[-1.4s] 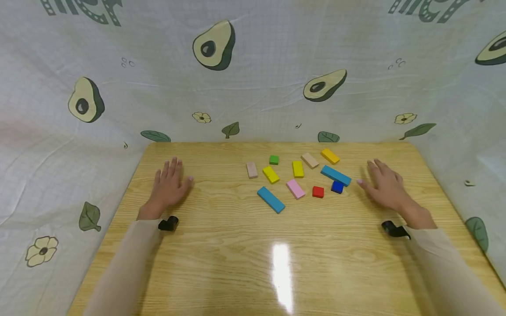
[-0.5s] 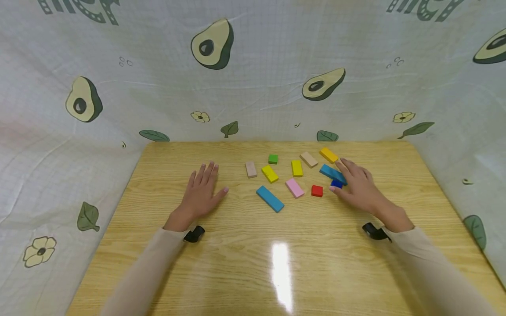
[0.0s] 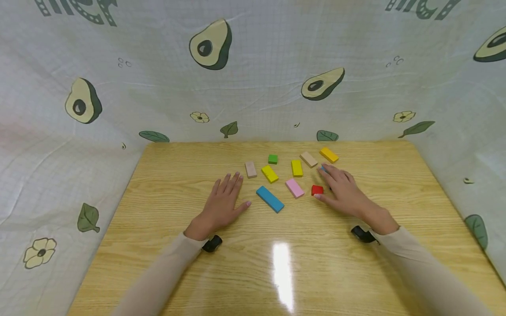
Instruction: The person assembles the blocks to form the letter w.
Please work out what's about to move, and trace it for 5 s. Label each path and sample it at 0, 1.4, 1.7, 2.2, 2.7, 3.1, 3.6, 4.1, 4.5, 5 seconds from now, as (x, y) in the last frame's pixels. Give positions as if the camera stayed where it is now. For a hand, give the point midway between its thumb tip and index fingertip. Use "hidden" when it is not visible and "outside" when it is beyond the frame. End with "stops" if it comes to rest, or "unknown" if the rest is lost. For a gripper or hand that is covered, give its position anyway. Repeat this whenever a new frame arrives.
long light blue block: (270, 198) (270, 198) (270, 198) (272, 199) (270, 199) (269, 200) (254, 198) (227, 194) (214, 196) (204, 196)
left hand: (246, 191) (272, 202) (273, 203) (275, 204) (275, 205) (273, 204) (258, 203) (230, 198) (215, 199) (205, 199)
right hand: (321, 183) (296, 190) stops

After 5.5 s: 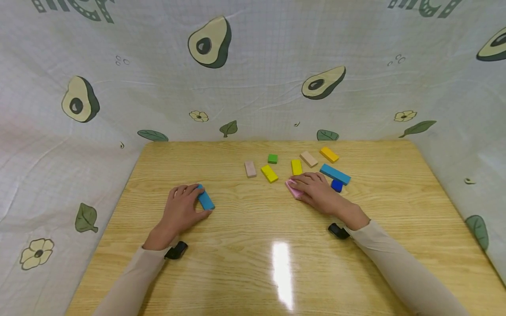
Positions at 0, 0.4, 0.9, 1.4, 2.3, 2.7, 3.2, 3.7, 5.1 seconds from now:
pink block: (294, 189) (294, 189) (294, 189) (294, 189) (288, 190) (273, 185) (250, 182) (230, 176) (202, 174)
right hand: (296, 190) (296, 190) (297, 190) (296, 190) (289, 191) (272, 188) (249, 183) (227, 177) (198, 174)

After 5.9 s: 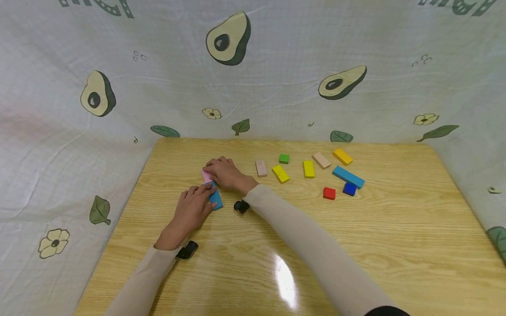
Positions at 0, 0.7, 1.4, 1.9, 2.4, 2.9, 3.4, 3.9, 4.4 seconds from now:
right hand: (204, 172) (220, 176) (260, 174) (285, 168) (292, 162) (288, 159) stops

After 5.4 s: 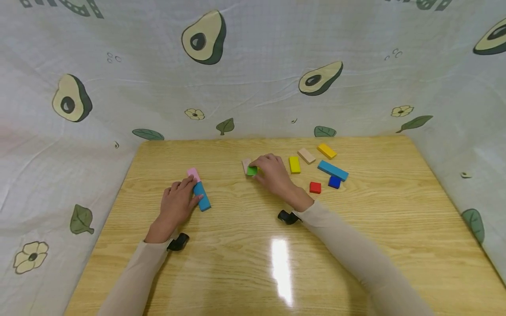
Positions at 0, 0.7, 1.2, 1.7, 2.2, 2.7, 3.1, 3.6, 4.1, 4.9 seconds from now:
small green block: (251, 171) (230, 199) (222, 209) (218, 211) stops
right hand: (252, 173) (228, 201) (219, 212) (215, 213) (214, 212) (218, 210) (232, 200) (248, 192) (264, 181) (275, 174)

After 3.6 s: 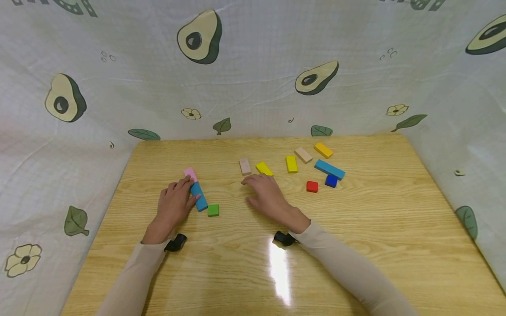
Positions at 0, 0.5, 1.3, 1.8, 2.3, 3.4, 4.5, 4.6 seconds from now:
yellow block: (264, 169) (264, 169) (264, 169) (264, 169) (264, 172) (241, 191) (225, 197) (225, 197)
right hand: (245, 192) (261, 180) (272, 173) (269, 170) (265, 173) (239, 193) (222, 199) (222, 199)

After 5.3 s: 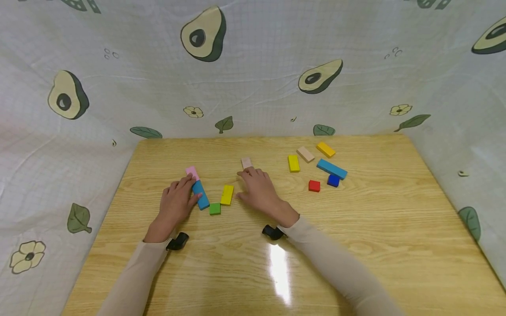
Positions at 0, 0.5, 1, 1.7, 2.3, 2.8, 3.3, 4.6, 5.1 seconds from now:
pale wooden block: (247, 164) (247, 164) (247, 166) (243, 171) (234, 175) stops
right hand: (237, 185) (251, 169) (247, 165) (242, 171) (231, 176) (231, 176) (230, 177) (263, 176) (290, 180)

